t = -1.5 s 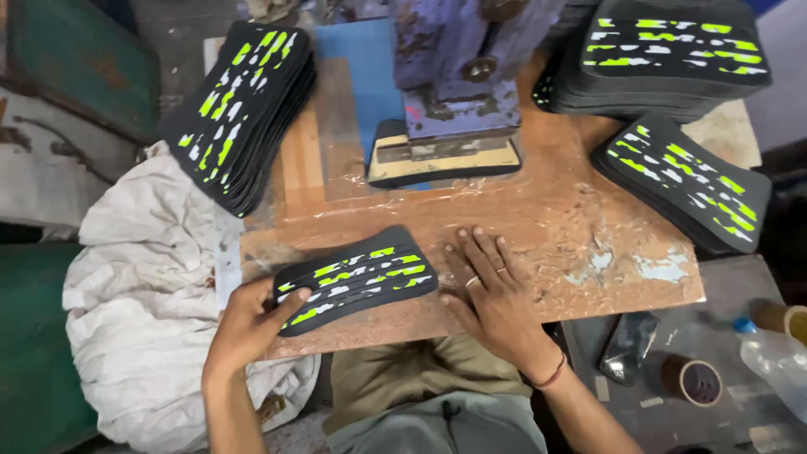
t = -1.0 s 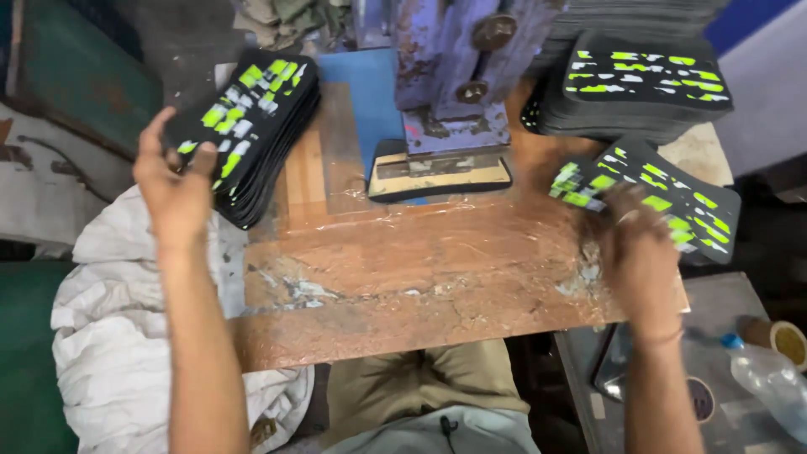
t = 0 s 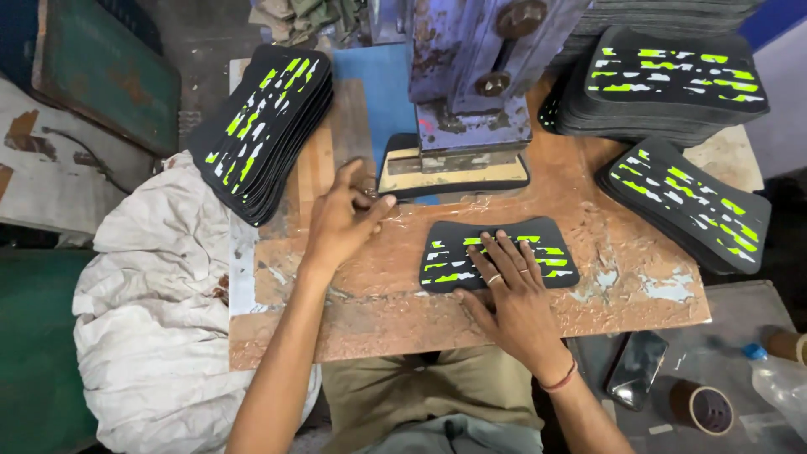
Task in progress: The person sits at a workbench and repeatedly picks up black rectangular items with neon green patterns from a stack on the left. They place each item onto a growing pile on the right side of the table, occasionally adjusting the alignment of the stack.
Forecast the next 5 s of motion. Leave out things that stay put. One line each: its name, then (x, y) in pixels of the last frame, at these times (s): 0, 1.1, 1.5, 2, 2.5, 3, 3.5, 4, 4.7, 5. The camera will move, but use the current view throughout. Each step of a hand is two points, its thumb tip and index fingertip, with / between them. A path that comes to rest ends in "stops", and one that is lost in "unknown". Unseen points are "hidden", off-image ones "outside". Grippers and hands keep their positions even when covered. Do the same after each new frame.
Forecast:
black pad with neon green pattern: (454, 174) (365, 282) (364, 279) (236, 113) (258, 114) (258, 114) (258, 114) (258, 114) (258, 114) hidden
black pad with neon green pattern: (498, 256) (454, 182) (454, 179) (454, 179) (454, 179) (454, 179) (374, 233) (356, 282) (348, 277) (228, 113)
black pad with neon green pattern: (690, 202) (690, 202) (690, 202) (684, 203) (495, 252) (497, 255) (509, 253) (450, 176) stops
left hand: (390, 202)/(360, 161) (323, 296)/(323, 299) (317, 300)/(320, 296) (208, 156)/(195, 139) (359, 262)/(349, 229) (385, 205)/(350, 165) (329, 278)/(331, 242) (313, 295)/(313, 300) (302, 295)/(302, 287) (198, 157)/(185, 137)
right hand: (460, 294)/(473, 247) (404, 254)/(410, 198) (443, 308)/(448, 256) (633, 219)/(685, 179) (455, 296)/(469, 242) (454, 297)/(471, 245) (454, 330)/(469, 267) (390, 247)/(401, 190) (453, 312)/(461, 261) (632, 223)/(699, 183)

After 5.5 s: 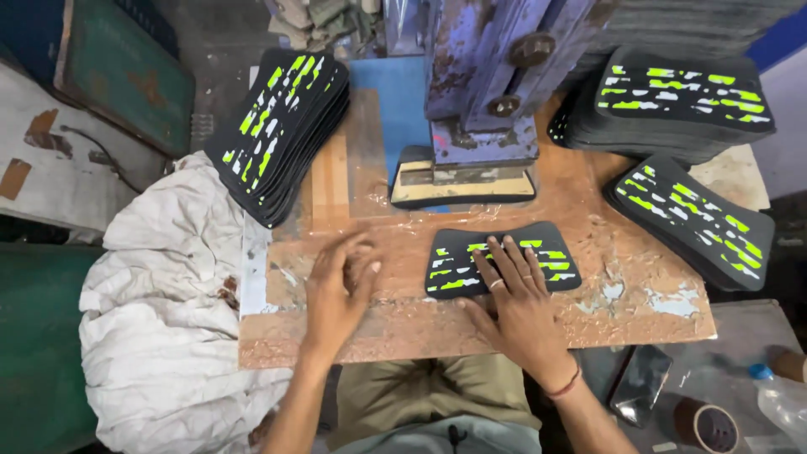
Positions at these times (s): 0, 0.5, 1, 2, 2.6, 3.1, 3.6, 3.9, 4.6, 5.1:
black pad with neon green pattern: (463, 185) (463, 185) (442, 215) (367, 292) (252, 115) (273, 124) stops
black pad with neon green pattern: (502, 262) (504, 257) (520, 266) (463, 186) (463, 186) (463, 186) (463, 186) (465, 181) (372, 290) (369, 287)
black pad with neon green pattern: (695, 219) (695, 219) (695, 219) (695, 219) (695, 213) (510, 257) (513, 254) (512, 250) (461, 189) (466, 184)
left hand: (372, 266)/(358, 232) (395, 210)/(363, 170) (388, 241)/(385, 209) (323, 303)/(324, 301) (226, 155)/(217, 138) (370, 265)/(361, 236) (392, 213)/(363, 173) (411, 195)/(406, 165) (325, 300)/(326, 301) (319, 300)/(323, 298)
right hand: (463, 304)/(478, 252) (463, 297)/(480, 246) (466, 344)/(479, 284) (449, 310)/(453, 257) (643, 230)/(693, 189) (467, 299)/(480, 254) (470, 295)/(481, 252) (467, 305)/(477, 254) (404, 263)/(416, 207) (450, 310)/(456, 257)

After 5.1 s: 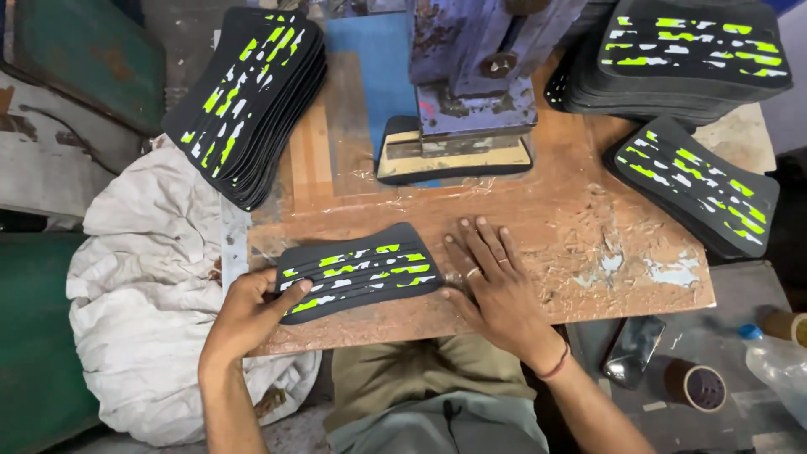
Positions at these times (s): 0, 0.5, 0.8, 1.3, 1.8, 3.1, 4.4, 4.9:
black pad with neon green pattern: (358, 272) (226, 103) (243, 91) (243, 91) (243, 91) (243, 91) hidden hidden
black pad with neon green pattern: (454, 161) (454, 161) (454, 161) (454, 161) (458, 163) (355, 273) (231, 96) (231, 96)
black pad with neon green pattern: (696, 184) (694, 187) (538, 252) (505, 234) (500, 236) (454, 162) (454, 162) (369, 226)
black pad with neon green pattern: hidden hidden (699, 187) (699, 187) (699, 187) (699, 187) (495, 237) (512, 236)
left hand: (307, 287)/(311, 285) (197, 152)/(189, 135) (222, 194)/(176, 171) (356, 230)/(333, 193) (401, 180)/(393, 152) (303, 290)/(305, 288) (380, 194)/(345, 150) (325, 271)/(318, 217)
right hand: (443, 294)/(448, 239) (644, 210)/(718, 169) (497, 284)/(511, 240) (462, 274)/(475, 226) (457, 298)/(465, 245) (446, 317)/(449, 266) (461, 276)/(475, 229) (454, 321)/(467, 260)

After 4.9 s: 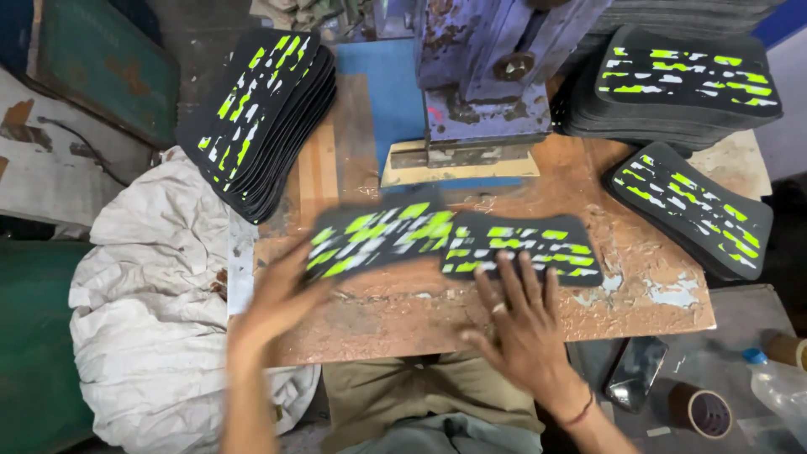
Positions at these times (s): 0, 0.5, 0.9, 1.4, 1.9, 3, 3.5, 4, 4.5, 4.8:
black pad with neon green pattern: (378, 237) (356, 274) (352, 268) (241, 123) (250, 104) (250, 104) (250, 104) (250, 104) hidden hidden
black pad with neon green pattern: (520, 251) (459, 180) (457, 174) (457, 174) (457, 174) (459, 190) (353, 283) (286, 187) (266, 96) (273, 99)
black pad with neon green pattern: (691, 208) (691, 208) (691, 208) (691, 208) (515, 261) (514, 254) (458, 172) stops
black pad with neon green pattern: hidden hidden hidden hidden (686, 212) (686, 212) (686, 212) (686, 212) (686, 212) (618, 229)
left hand: (332, 280)/(327, 227) (308, 291)/(310, 292) (307, 287)/(311, 280) (221, 170)/(213, 148) (316, 258)/(299, 226) (404, 210)/(400, 172) (312, 295)/(312, 298) (251, 222)/(245, 215) (294, 155)/(225, 60) (291, 162)/(247, 75)
right hand: (459, 334)/(474, 274) (396, 251)/(411, 197) (443, 297)/(448, 243) (521, 286)/(541, 235) (474, 302)/(483, 263) (462, 332)/(475, 276) (400, 245)/(412, 187) (450, 302)/(456, 247) (521, 288)/(540, 238) (598, 244)/(598, 213)

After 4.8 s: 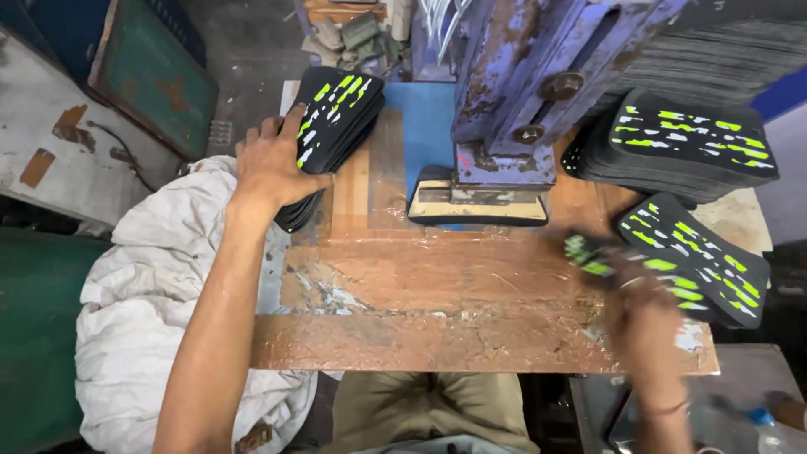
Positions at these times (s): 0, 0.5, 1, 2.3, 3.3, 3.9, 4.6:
black pad with neon green pattern: (323, 129) (319, 146) (319, 146) (319, 146) (319, 146) hidden hidden
black pad with neon green pattern: (478, 204) (478, 204) (478, 204) (386, 311) (373, 301) (316, 154) (324, 133)
black pad with neon green pattern: (634, 272) (534, 281) (532, 281) (484, 217) (485, 209) stops
left hand: (329, 185)/(300, 106) (403, 287)/(390, 248) (435, 222)/(416, 178) (343, 313)/(343, 316) (328, 306)/(335, 298) (274, 194)/(267, 173) (453, 425)/(445, 413)
right hand: (613, 287)/(613, 257) (487, 318)/(502, 276) (487, 320)/(501, 276) (421, 271)/(437, 221) (484, 315)/(475, 304) (482, 324)/(487, 317) (490, 329)/(489, 319)

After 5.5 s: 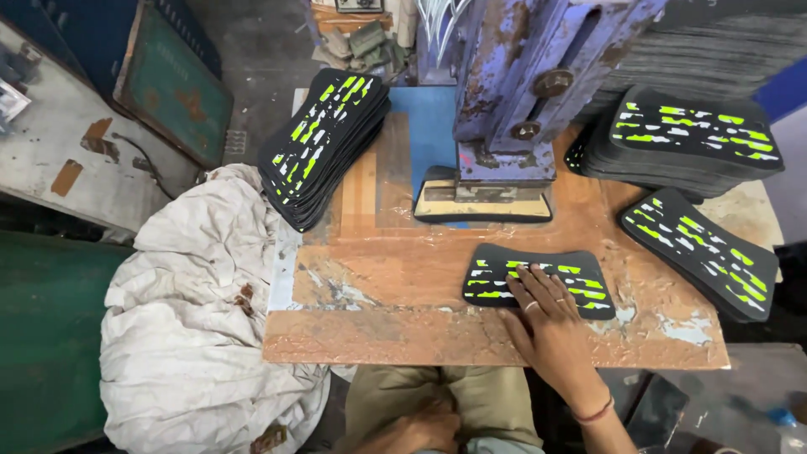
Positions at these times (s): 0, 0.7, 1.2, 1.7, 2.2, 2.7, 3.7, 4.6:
black pad with neon green pattern: (483, 202) (483, 202) (464, 231) (384, 301) (386, 308) (304, 158) (310, 140) (310, 140)
black pad with neon green pattern: (538, 282) (529, 277) (541, 288) (483, 205) (481, 213) (481, 213) (481, 213) (385, 299)
black pad with neon green pattern: (700, 251) (700, 251) (700, 251) (700, 251) (700, 251) (700, 251) (531, 284) (485, 209)
left hand: (447, 451)/(440, 448) (413, 228)/(393, 203) (412, 258)/(411, 219) (342, 299)/(339, 304) (342, 318)/(341, 318) (257, 193)/(249, 176) (409, 246)/(384, 206) (339, 312)/(322, 324)
right hand: (505, 312)/(512, 278) (490, 313)/(505, 273) (478, 350)/(501, 294) (422, 264)/(437, 211) (463, 328)/(471, 279) (646, 280)/(708, 246) (497, 316)/(505, 291) (441, 264)/(456, 211)

